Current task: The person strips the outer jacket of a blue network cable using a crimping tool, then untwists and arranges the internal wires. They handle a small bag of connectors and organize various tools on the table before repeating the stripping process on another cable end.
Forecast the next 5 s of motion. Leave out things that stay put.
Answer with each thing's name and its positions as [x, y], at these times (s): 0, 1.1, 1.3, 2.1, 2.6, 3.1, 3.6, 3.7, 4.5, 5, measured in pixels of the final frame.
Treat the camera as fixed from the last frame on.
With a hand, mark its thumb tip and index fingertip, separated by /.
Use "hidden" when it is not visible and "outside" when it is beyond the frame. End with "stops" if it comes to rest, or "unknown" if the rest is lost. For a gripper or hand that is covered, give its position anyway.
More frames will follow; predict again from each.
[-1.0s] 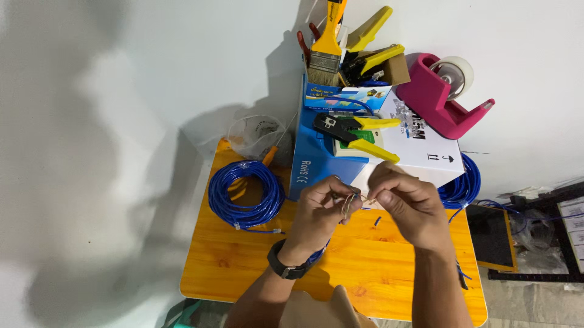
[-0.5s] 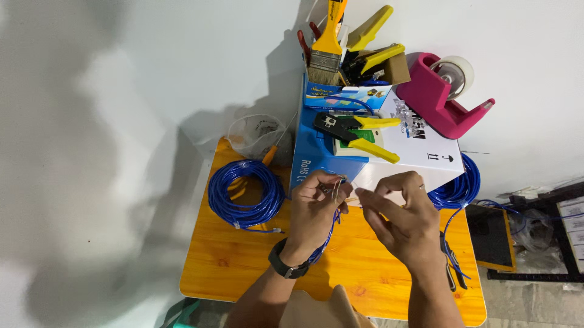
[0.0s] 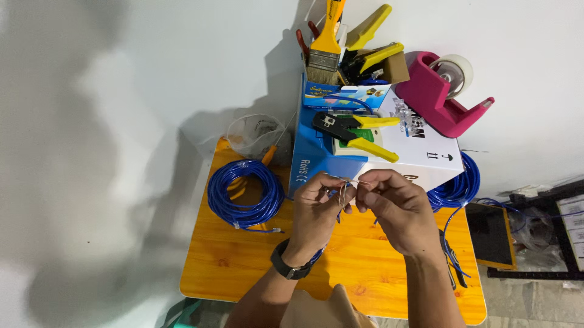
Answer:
blue network cable bundle with stripped end: [319, 251] [314, 256] [315, 254] [341, 216] [342, 214] [342, 216] [347, 216] stops
left hand: [352, 191]/[349, 189] [363, 204]/[357, 203] [359, 197]/[352, 197] [345, 190]/[347, 183] [345, 187]/[347, 182] [339, 180]/[343, 184] [349, 188]/[350, 192] [350, 189]/[351, 193] [339, 185]/[347, 191] [349, 185]/[354, 195]
right hand: [369, 198]/[363, 184] [371, 185]/[375, 185] [373, 194]/[374, 189] [354, 196]/[358, 184] [350, 204]/[351, 194] [369, 185]/[358, 196] [367, 187]/[375, 188] [366, 181]/[379, 184] [363, 186]/[361, 176] [371, 197]/[368, 194]

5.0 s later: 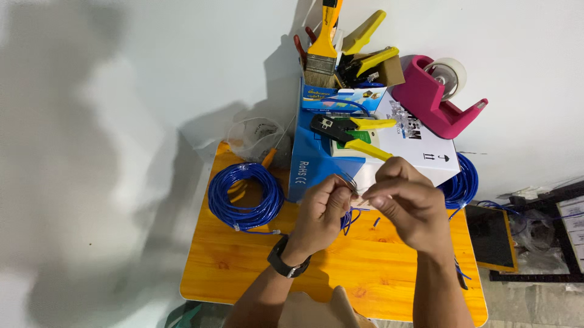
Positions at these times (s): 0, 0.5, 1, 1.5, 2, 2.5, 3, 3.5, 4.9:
blue network cable bundle with stripped end: [346, 220] [342, 222] [344, 220] [347, 217] [343, 219] [344, 243] [341, 248] [345, 246] [350, 243]
left hand: [348, 189]/[352, 199] [337, 185]/[346, 193] [339, 189]/[349, 193] [349, 198]/[349, 189] [345, 184]/[350, 182] [339, 186]/[345, 181] [340, 186]/[344, 182] [339, 186]/[344, 184] [346, 191]/[353, 195]
right hand: [369, 201]/[367, 197] [369, 193]/[374, 175] [356, 198]/[364, 195] [365, 202]/[372, 195] [376, 178]/[369, 161] [362, 191]/[362, 181] [363, 189]/[360, 171] [354, 202]/[351, 205] [376, 192]/[367, 185]

